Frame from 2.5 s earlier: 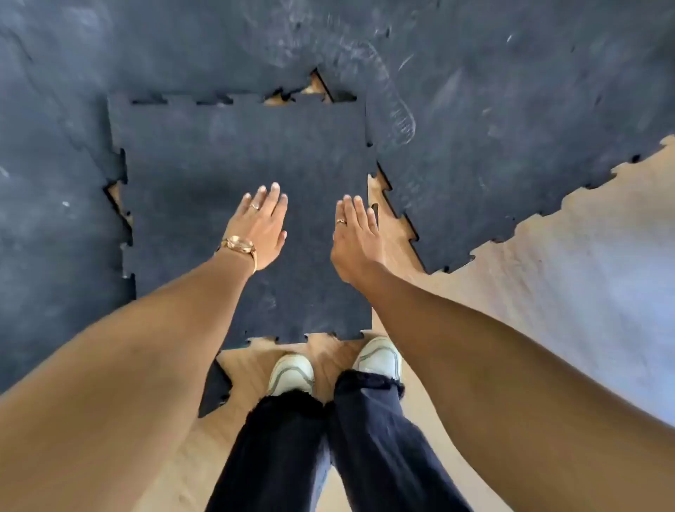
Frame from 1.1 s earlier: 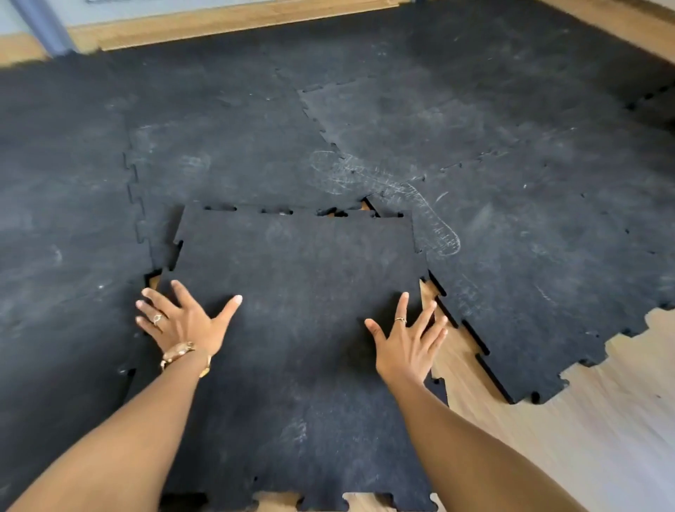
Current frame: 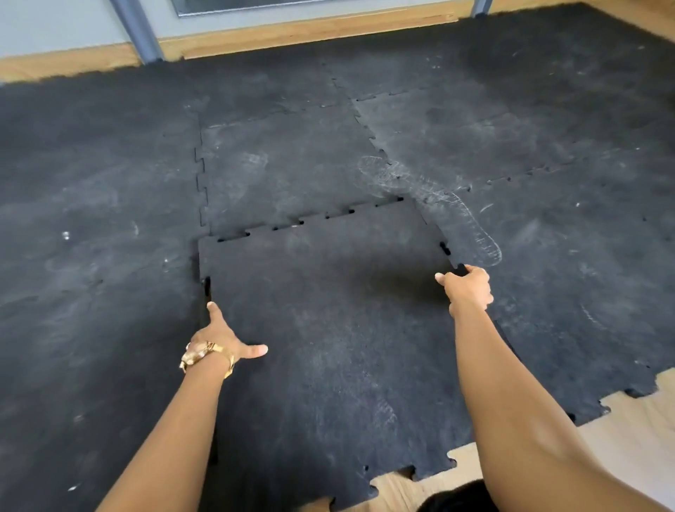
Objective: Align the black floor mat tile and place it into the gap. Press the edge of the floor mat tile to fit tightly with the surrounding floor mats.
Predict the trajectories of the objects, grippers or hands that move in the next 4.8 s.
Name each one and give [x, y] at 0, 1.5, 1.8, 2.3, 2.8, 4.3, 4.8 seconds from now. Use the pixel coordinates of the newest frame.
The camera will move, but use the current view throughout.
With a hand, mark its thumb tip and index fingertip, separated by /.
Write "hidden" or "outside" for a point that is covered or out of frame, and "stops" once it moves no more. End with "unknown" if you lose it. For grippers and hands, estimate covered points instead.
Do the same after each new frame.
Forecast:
black interlocking floor mat tile: [335, 340] [346, 346] [343, 341] [349, 325] [348, 321] [341, 330] [341, 330]
left hand: [264, 352]/[204, 304] [377, 305]/[371, 241] [376, 281]/[375, 204] [358, 269]/[378, 208] [359, 272]/[376, 210] [374, 239]/[365, 217] [374, 237]/[365, 215]
right hand: [438, 274]/[465, 267] [384, 294]/[439, 258] [381, 297]/[438, 257] [412, 273]/[450, 231] [417, 261]/[442, 232] [404, 158]/[423, 138] [431, 168]/[460, 143]

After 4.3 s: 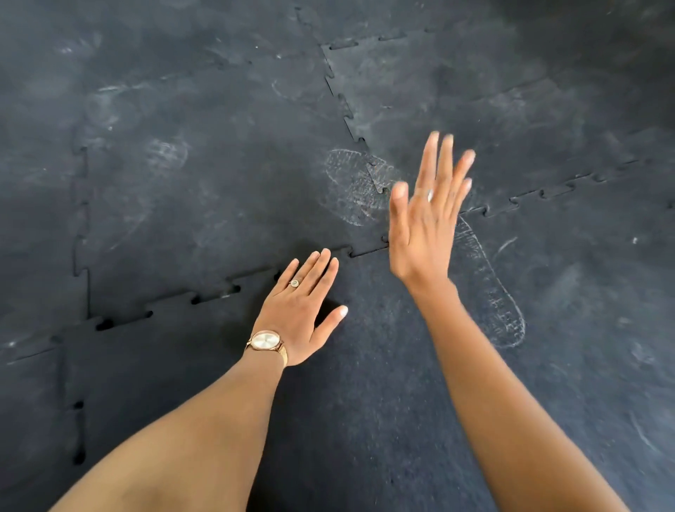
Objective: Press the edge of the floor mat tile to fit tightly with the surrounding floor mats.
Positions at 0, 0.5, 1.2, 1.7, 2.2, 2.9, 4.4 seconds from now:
left hand: [341, 303]/[330, 261] [341, 304]/[329, 259] [365, 361]/[340, 317] [366, 362]/[344, 319] [368, 363]/[344, 319] [367, 365]/[342, 322] [386, 397]/[354, 357]
right hand: [390, 188]/[425, 149] [437, 228]/[493, 180] [460, 332]/[504, 298] [455, 346]/[494, 313] outside [527, 437]/[579, 408] [575, 469]/outside

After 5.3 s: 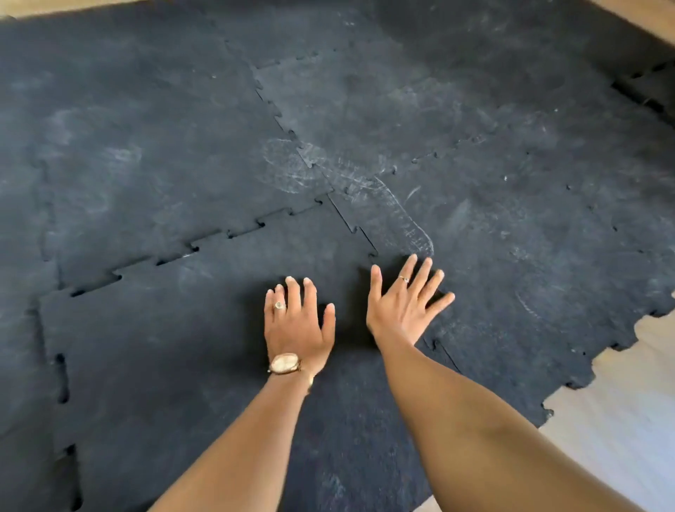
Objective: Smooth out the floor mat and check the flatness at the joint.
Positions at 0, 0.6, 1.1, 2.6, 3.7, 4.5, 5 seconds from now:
left hand: [324, 304]/[305, 288] [302, 171]/[279, 146] [301, 168]/[290, 149] [174, 156]/[139, 128] [165, 216]/[130, 199] [147, 230]/[116, 213] [91, 251]/[47, 232]
right hand: [379, 270]/[418, 259] [377, 271]/[416, 261] [312, 248]/[338, 227] [313, 250]/[339, 228] [259, 280]/[296, 258] [188, 302]/[231, 272] [195, 301]/[230, 270]

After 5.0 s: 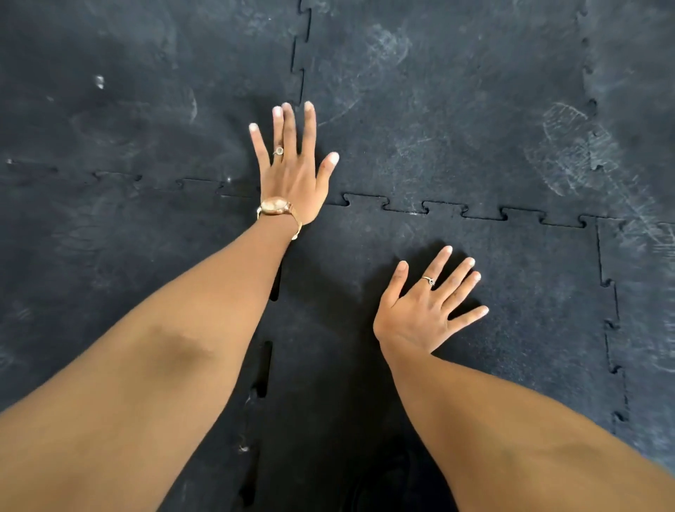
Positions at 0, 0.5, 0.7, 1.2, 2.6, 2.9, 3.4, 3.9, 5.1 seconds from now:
left hand: [333, 154]/[303, 111] [303, 96]/[257, 63] [339, 143]/[311, 98] [334, 183]/[311, 139] [316, 257]/[284, 210] [305, 341]/[277, 291] [298, 275]/[264, 219] [329, 283]/[315, 232] [294, 433]/[244, 372]
right hand: [406, 266]/[453, 252] [408, 266]/[454, 254] [408, 265]/[454, 253] [408, 266]/[455, 254] [347, 352]/[388, 329] [370, 361]/[385, 328] [358, 396]/[385, 361] [359, 395]/[385, 360] [366, 399]/[383, 360]

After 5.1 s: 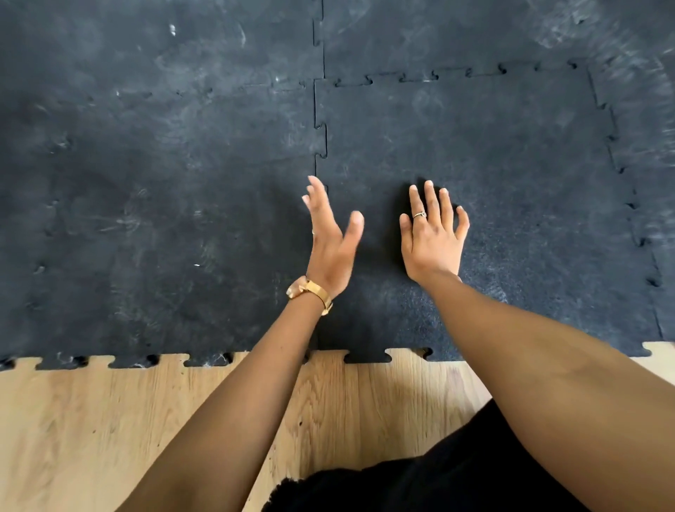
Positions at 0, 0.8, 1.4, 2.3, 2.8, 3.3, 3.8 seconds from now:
left hand: [357, 211]/[313, 180] [354, 187]/[329, 155] [371, 285]/[352, 250] [359, 81]/[326, 63] [371, 150]/[351, 117] [355, 184]/[341, 156] [362, 216]/[344, 187]

